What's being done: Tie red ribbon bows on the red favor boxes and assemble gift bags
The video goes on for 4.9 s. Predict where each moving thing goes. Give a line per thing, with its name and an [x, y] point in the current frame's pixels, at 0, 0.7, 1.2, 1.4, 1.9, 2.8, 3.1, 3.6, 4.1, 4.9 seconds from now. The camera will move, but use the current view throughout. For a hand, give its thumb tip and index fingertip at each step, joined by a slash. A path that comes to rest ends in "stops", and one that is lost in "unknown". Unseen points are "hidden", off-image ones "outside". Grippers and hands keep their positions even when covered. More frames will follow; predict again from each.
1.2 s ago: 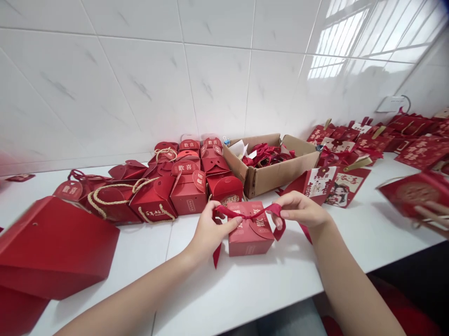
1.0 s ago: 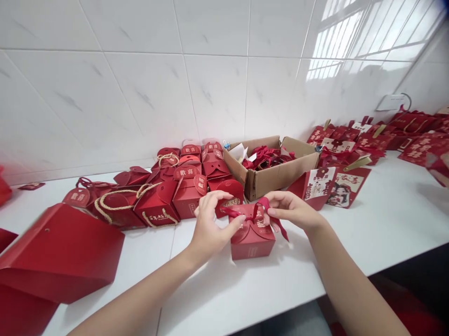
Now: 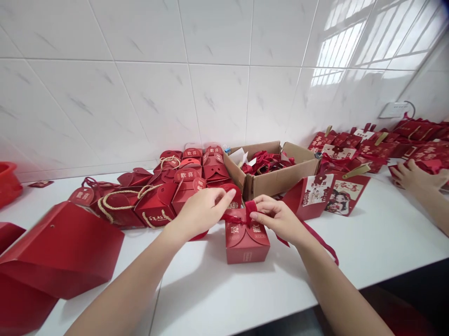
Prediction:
pinkish-red favor box with cream lettering: [246, 237] [244, 242] [241, 243] [240, 243] [238, 243] [239, 243] [239, 241] [240, 239] [241, 238] [236, 235]
red satin bow ribbon: [247, 216] [239, 217] [242, 208] [242, 206] [239, 207] [241, 209] [242, 210] [243, 210] [243, 209] [243, 206]
left hand: [236, 196]/[228, 213] [242, 209]/[238, 223] [241, 208]/[241, 206] [239, 214]/[238, 214] [232, 216]/[229, 215] [238, 219]/[236, 217] [235, 215]/[237, 214] [237, 212]/[240, 210] [237, 210]/[242, 210] [239, 211]/[238, 213]
right hand: [250, 215]/[247, 219] [244, 222]/[238, 218] [242, 218]/[238, 221] [243, 218]/[241, 216] [246, 220]/[239, 205] [246, 216]/[241, 209] [245, 216]/[239, 215] [247, 214]/[244, 212] [245, 215]/[244, 216] [245, 209]/[239, 212]

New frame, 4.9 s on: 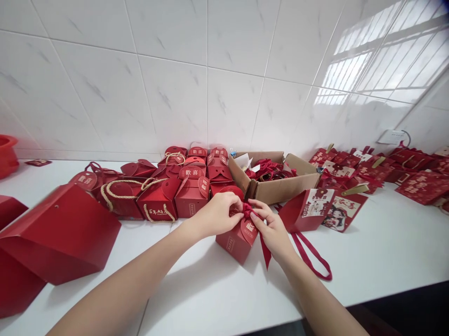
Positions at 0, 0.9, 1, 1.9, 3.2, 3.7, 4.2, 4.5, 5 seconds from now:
red satin bow ribbon: [248, 209] [244, 208] [244, 209] [242, 211] [238, 217] [239, 217] [240, 215] [238, 214] [244, 213]
left hand: [243, 214]/[242, 216] [239, 211]/[243, 214] [238, 211]/[244, 213] [237, 211]/[240, 211] [233, 213]/[236, 213] [244, 204]/[230, 212] [245, 208]/[236, 217] [243, 207]/[228, 214] [250, 217]/[230, 209]
right hand: [250, 212]/[243, 215] [253, 217]/[245, 216] [254, 218]/[247, 215] [246, 208]/[244, 207] [251, 210]/[246, 206] [255, 214]/[241, 214] [255, 212]/[243, 215] [256, 213]/[241, 215] [252, 209]/[252, 206]

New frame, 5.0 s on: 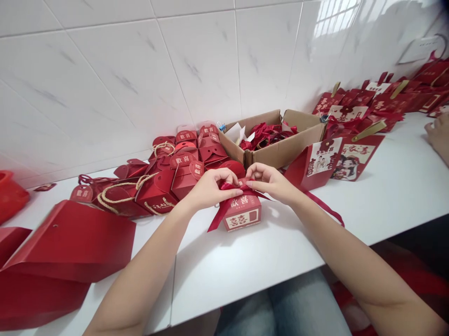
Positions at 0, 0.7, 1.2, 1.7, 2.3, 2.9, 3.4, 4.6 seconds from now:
left hand: [246, 192]/[223, 189] [243, 188]/[220, 188] [242, 186]/[226, 190] [242, 184]/[227, 190] [244, 187]/[231, 190] [244, 191]/[226, 191] [247, 191]/[229, 192] [239, 188]/[235, 196]
right hand: [247, 183]/[247, 179] [251, 176]/[254, 171] [257, 172]/[264, 188] [255, 197]/[268, 201] [254, 183]/[249, 171] [259, 183]/[260, 172] [259, 182]/[261, 176] [242, 198]/[241, 196]

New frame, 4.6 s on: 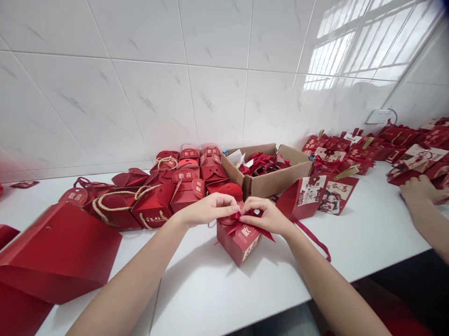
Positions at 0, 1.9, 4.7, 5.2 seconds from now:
long red satin ribbon: [314, 240] hidden [334, 206] [311, 201]
right hand: [241, 220]/[240, 218] [263, 256]/[244, 208] [347, 219]/[353, 214] [298, 191]/[293, 182]

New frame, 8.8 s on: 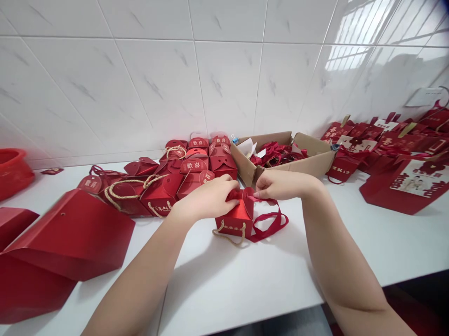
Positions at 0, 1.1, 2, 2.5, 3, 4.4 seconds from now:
long red satin ribbon: [271, 217] [265, 216] [259, 200] [260, 215] [260, 218] [250, 198]
left hand: [238, 200]/[239, 198] [235, 171]/[236, 178] [226, 197]/[221, 191] [219, 198]/[213, 196] [218, 200]/[212, 196] [175, 136]/[174, 138]
right hand: [257, 197]/[270, 201] [239, 184]/[247, 189] [261, 144]/[263, 157] [225, 200]/[238, 203] [226, 200]/[235, 204] [258, 214]/[265, 205]

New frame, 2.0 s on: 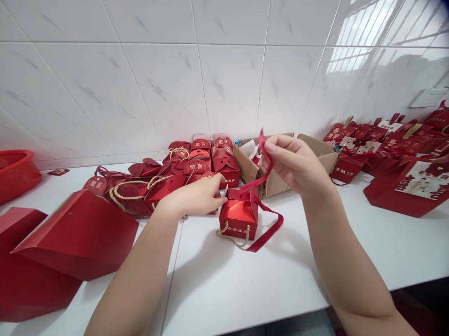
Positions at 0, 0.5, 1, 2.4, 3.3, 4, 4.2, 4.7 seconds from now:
long red satin ribbon: [263, 201] [263, 216] [264, 219] [254, 199] [234, 194] [236, 191] [235, 191] [235, 197]
left hand: [229, 198]/[224, 192] [222, 198]/[216, 197] [221, 201]/[215, 197] [180, 138]/[179, 140] [155, 128]/[156, 131] [154, 135]/[160, 125] [185, 138]/[179, 126] [208, 102]/[204, 100]
right hand: [265, 145]/[267, 158] [228, 201]/[241, 204] [229, 201]/[238, 205] [261, 215]/[268, 206] [286, 182]/[289, 182] [308, 146]/[292, 140] [297, 147]/[286, 139] [264, 114]/[257, 118]

